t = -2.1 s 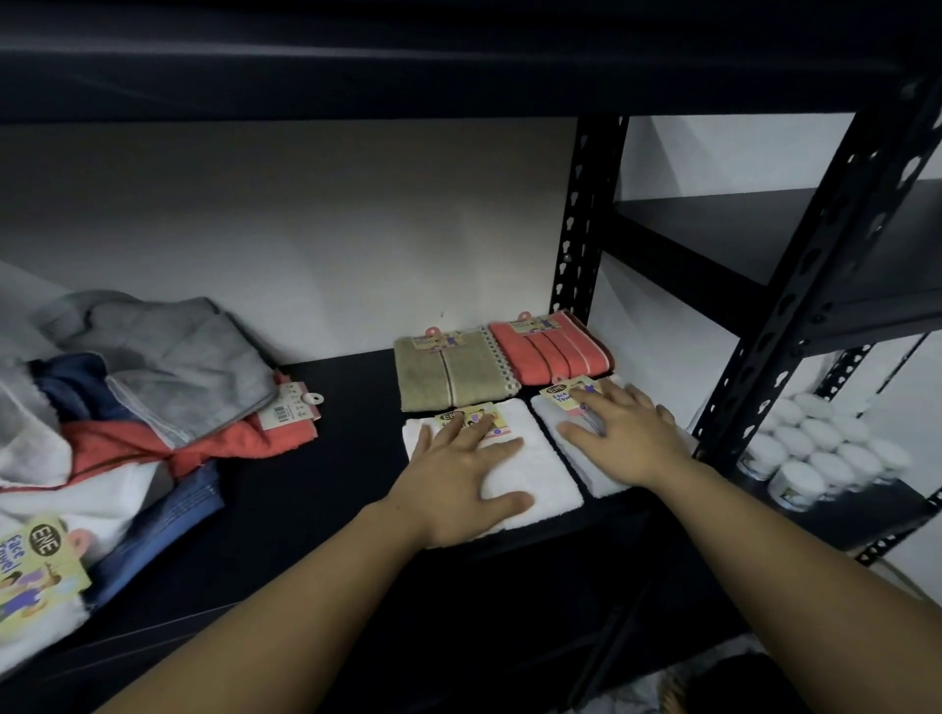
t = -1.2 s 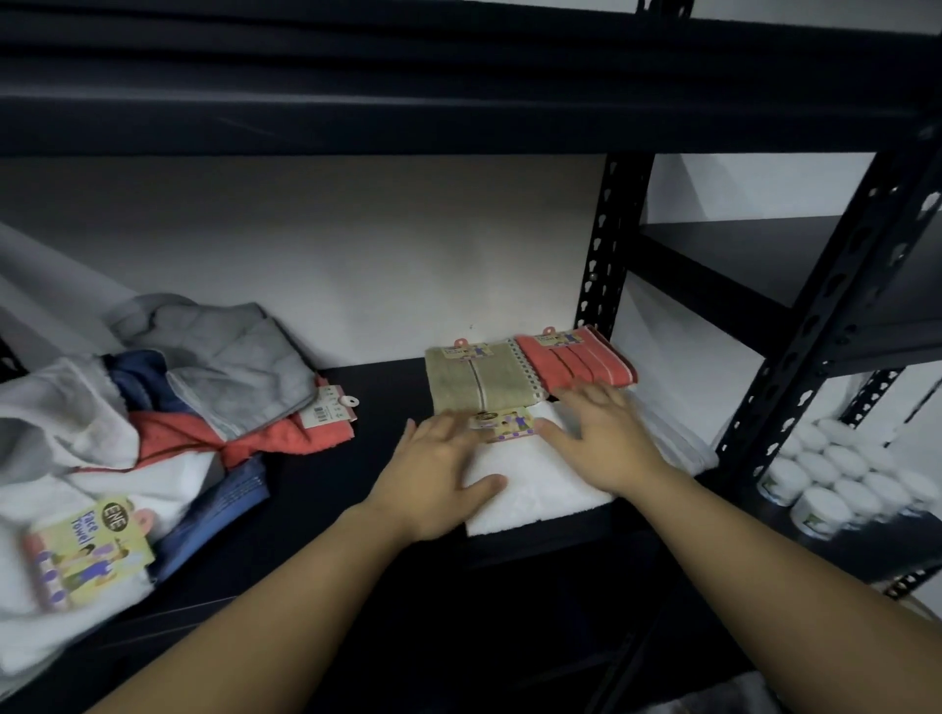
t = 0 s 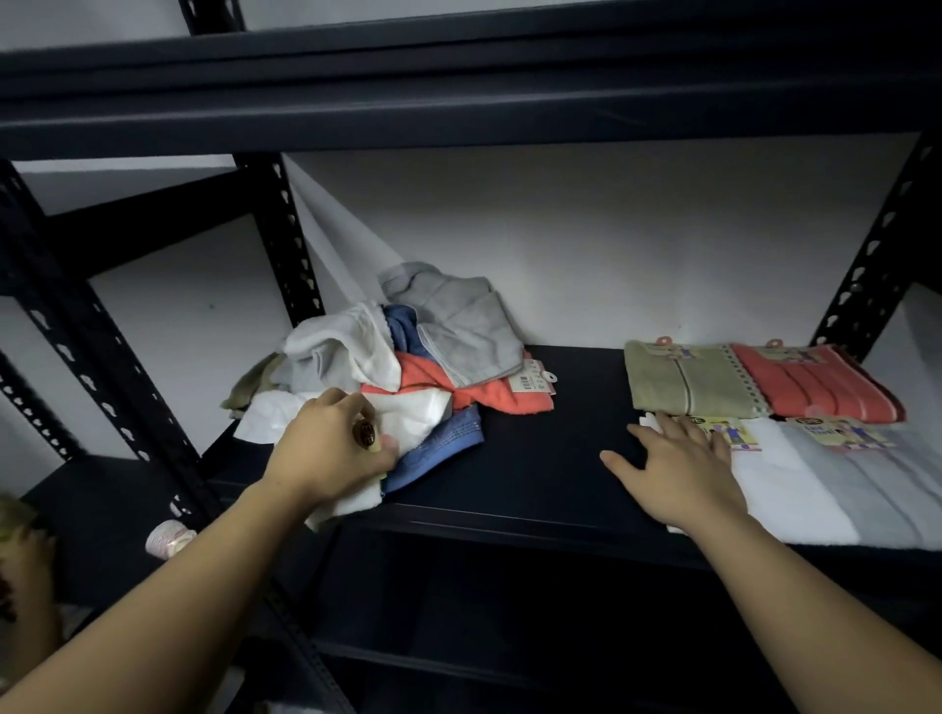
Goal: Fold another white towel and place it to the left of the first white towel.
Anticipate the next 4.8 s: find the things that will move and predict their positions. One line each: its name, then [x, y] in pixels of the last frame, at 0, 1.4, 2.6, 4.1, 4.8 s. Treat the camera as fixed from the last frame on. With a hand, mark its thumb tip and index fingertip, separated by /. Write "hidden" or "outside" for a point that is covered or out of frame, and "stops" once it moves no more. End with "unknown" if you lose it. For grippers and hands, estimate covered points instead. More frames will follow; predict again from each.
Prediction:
white face towel with yellow label: [368, 446] [628, 511] [551, 456] [623, 376] [640, 467]
left hand: [397, 448]/[377, 425] [586, 365]/[567, 384] [502, 305]/[498, 306] [492, 313]/[486, 320] [518, 456]/[511, 450]
right hand: [607, 446]/[631, 422] [654, 379]/[637, 382] [643, 575]/[656, 567] [826, 336]/[823, 335] [816, 478]/[811, 482]

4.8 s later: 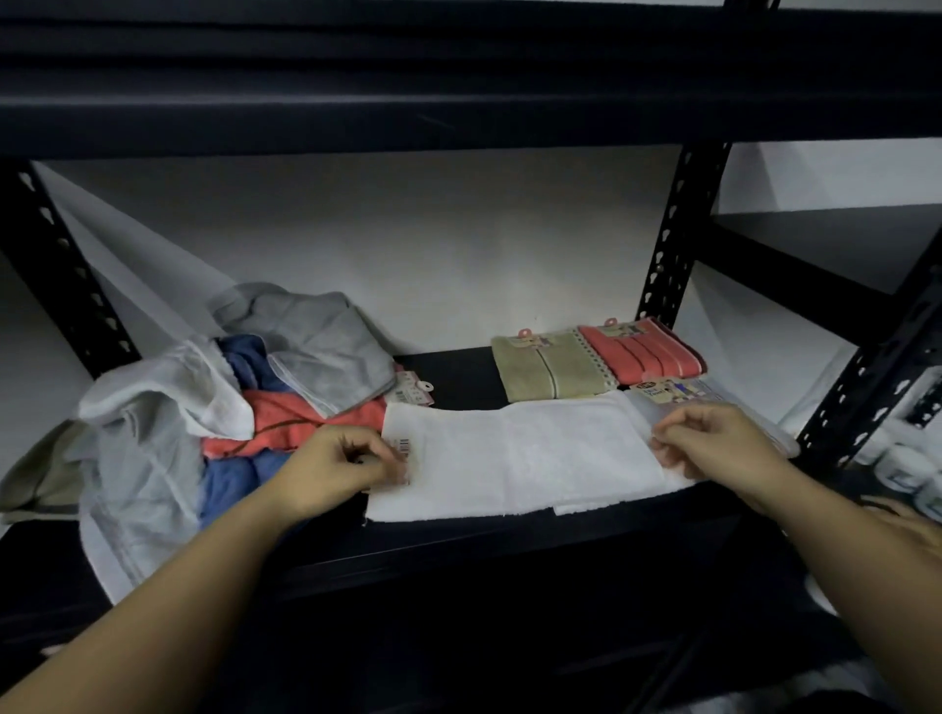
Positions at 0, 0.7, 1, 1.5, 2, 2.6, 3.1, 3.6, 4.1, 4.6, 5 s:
white face towel with yellow label: [523, 459] [522, 454] [522, 481] [517, 485] [518, 485] [516, 485] [517, 482] [507, 486] [519, 481] [532, 471] [523, 471]
left hand: [404, 480]/[397, 475] [395, 426]/[389, 431] [388, 458]/[388, 447] [386, 448]/[378, 448] [391, 448]/[386, 450] [382, 453]/[388, 449] [378, 443]/[370, 449] [470, 470]/[441, 425] [471, 465]/[441, 423] [516, 496]/[521, 472] [490, 486]/[501, 461]
right hand: [659, 435]/[656, 440] [620, 413]/[624, 405] [615, 422]/[603, 389] [606, 417]/[612, 404] [602, 401]/[607, 403] [608, 406]/[607, 410] [600, 407]/[613, 428] [519, 457]/[525, 410] [591, 420]/[616, 398] [601, 430]/[632, 435] [573, 390]/[566, 357]

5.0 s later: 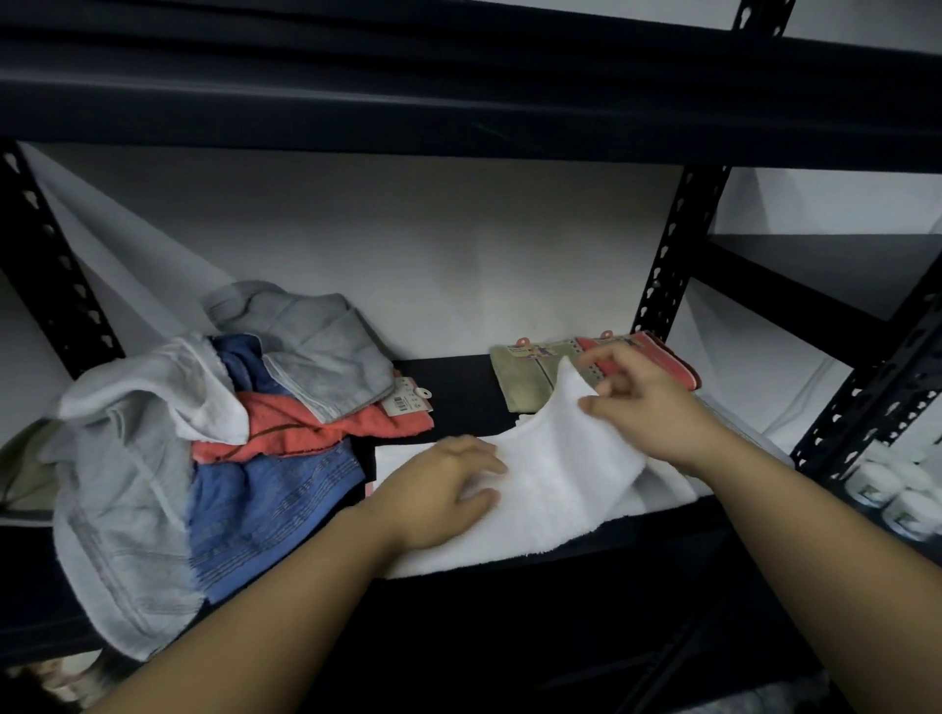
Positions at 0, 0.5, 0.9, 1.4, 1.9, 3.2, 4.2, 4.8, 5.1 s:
white face towel with yellow label: [530, 483] [460, 523] [433, 534] [425, 507] [438, 502] [571, 464] [605, 465] [587, 469] [605, 460]
left hand: [495, 498]/[505, 472] [397, 559]/[395, 478] [379, 551]/[377, 445] [380, 509]/[385, 467] [344, 473]/[359, 465] [523, 413]/[524, 411] [550, 432]/[531, 423] [512, 458]/[495, 440] [457, 455]/[444, 438]
right hand: [582, 403]/[577, 369] [426, 462]/[420, 451] [387, 493]/[387, 469] [417, 494]/[437, 447] [357, 510]/[384, 453] [592, 382]/[611, 407] [619, 426]/[620, 406] [549, 452]/[574, 395] [498, 435]/[521, 390]

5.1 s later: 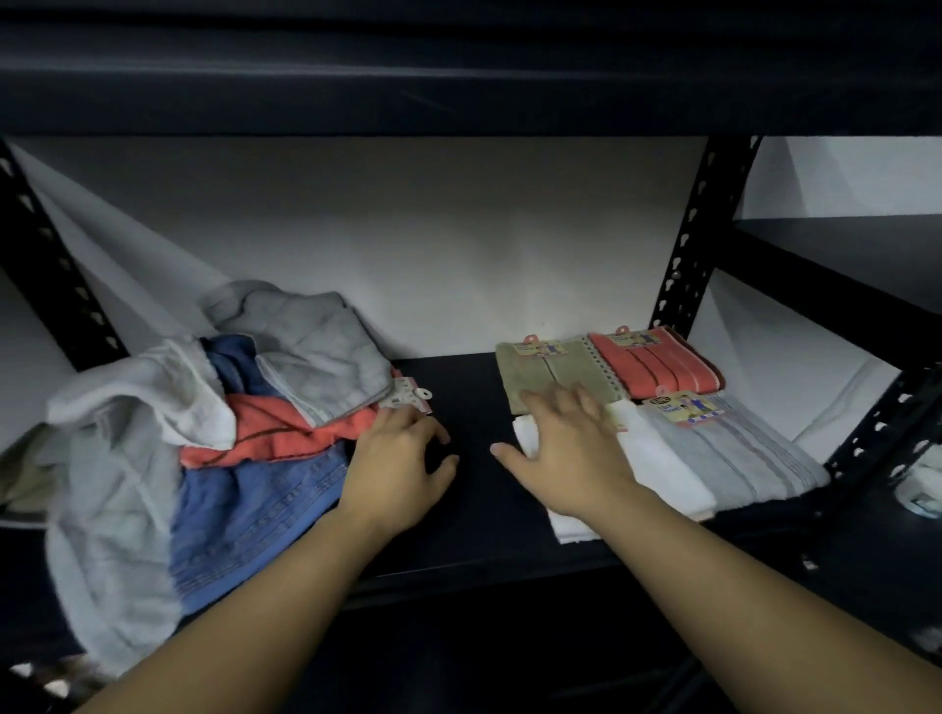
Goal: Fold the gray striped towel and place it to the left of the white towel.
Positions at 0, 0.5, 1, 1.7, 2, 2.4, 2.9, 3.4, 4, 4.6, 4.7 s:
gray striped face towel: [309, 346] [311, 328] [349, 356] [357, 436] [347, 444] [353, 465] [374, 448] [407, 431] [422, 458] [406, 493] [413, 487]
left hand: [453, 461]/[440, 442] [363, 362]/[338, 338] [337, 358]/[340, 359] [357, 473]/[352, 429] [325, 446]/[318, 444] [317, 389]/[296, 426] [350, 346]/[343, 344] [334, 299]/[335, 294] [325, 266]/[307, 240] [315, 312]/[334, 297] [317, 310]/[328, 299]
right hand: [494, 441]/[523, 392] [389, 461]/[439, 414] [395, 449]/[437, 415] [388, 393]/[389, 402] [352, 431]/[377, 439] [372, 447]/[375, 444] [419, 335]/[427, 330] [475, 301]/[463, 306] [473, 348]/[462, 283] [466, 345]/[458, 299] [467, 341]/[459, 303]

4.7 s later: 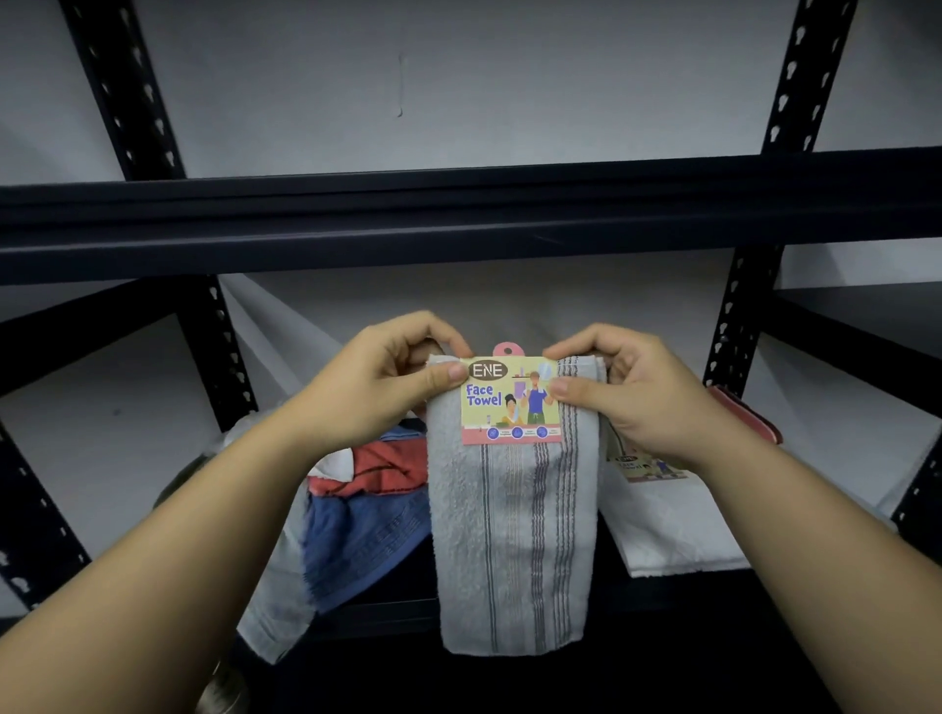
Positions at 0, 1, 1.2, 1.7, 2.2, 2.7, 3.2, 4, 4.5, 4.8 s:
gray striped face towel: [515, 501] [460, 514] [467, 504] [455, 493] [450, 525] [467, 526] [432, 523] stops
left hand: [457, 365]/[459, 358] [490, 381]/[473, 379] [456, 344]/[439, 348] [347, 409]/[327, 427] [344, 482]/[332, 468] [436, 530]/[432, 522] [551, 547]/[555, 544] [545, 533]/[540, 535] [565, 554]/[568, 547] [563, 556]/[570, 558]
right hand: [558, 387]/[549, 361] [476, 430]/[482, 421] [503, 496]/[510, 490] [565, 469]/[556, 473] [533, 509]/[535, 483] [545, 505]/[545, 483] [584, 556]/[585, 549] [579, 564]/[574, 554] [577, 573]/[572, 563] [586, 571]/[582, 563]

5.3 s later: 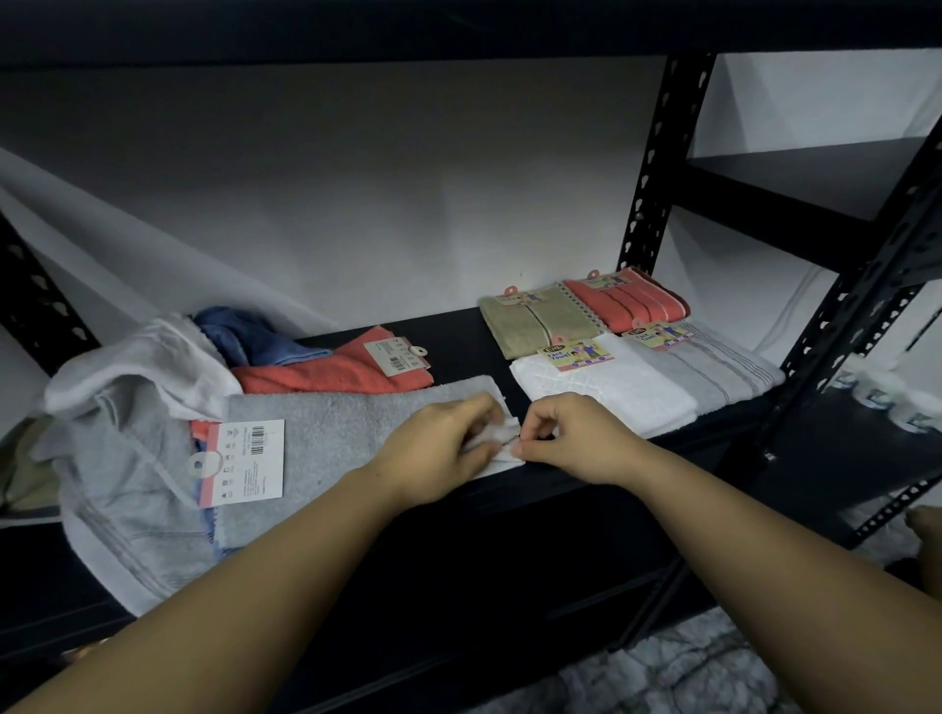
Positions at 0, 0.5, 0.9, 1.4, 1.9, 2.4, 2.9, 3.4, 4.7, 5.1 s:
gray striped face towel: [353, 448] [355, 444] [357, 448] [356, 443] [364, 448] [364, 449] [356, 455] [377, 449] [501, 400] [447, 421]
left hand: [496, 445]/[501, 426] [501, 453]/[509, 452] [502, 460]/[511, 451] [429, 475]/[433, 475] [302, 515]/[316, 503] [259, 537]/[272, 511] [303, 449]/[308, 408] [309, 455]/[302, 393] [491, 444]/[484, 408] [355, 398]/[330, 393]
right hand: [511, 451]/[527, 448] [516, 452]/[523, 451] [509, 447]/[520, 452] [512, 454]/[522, 442] [510, 456]/[507, 430] [512, 453]/[502, 423] [337, 429]/[345, 379] [457, 416]/[478, 386] [549, 342]/[543, 337] [490, 352]/[473, 334]

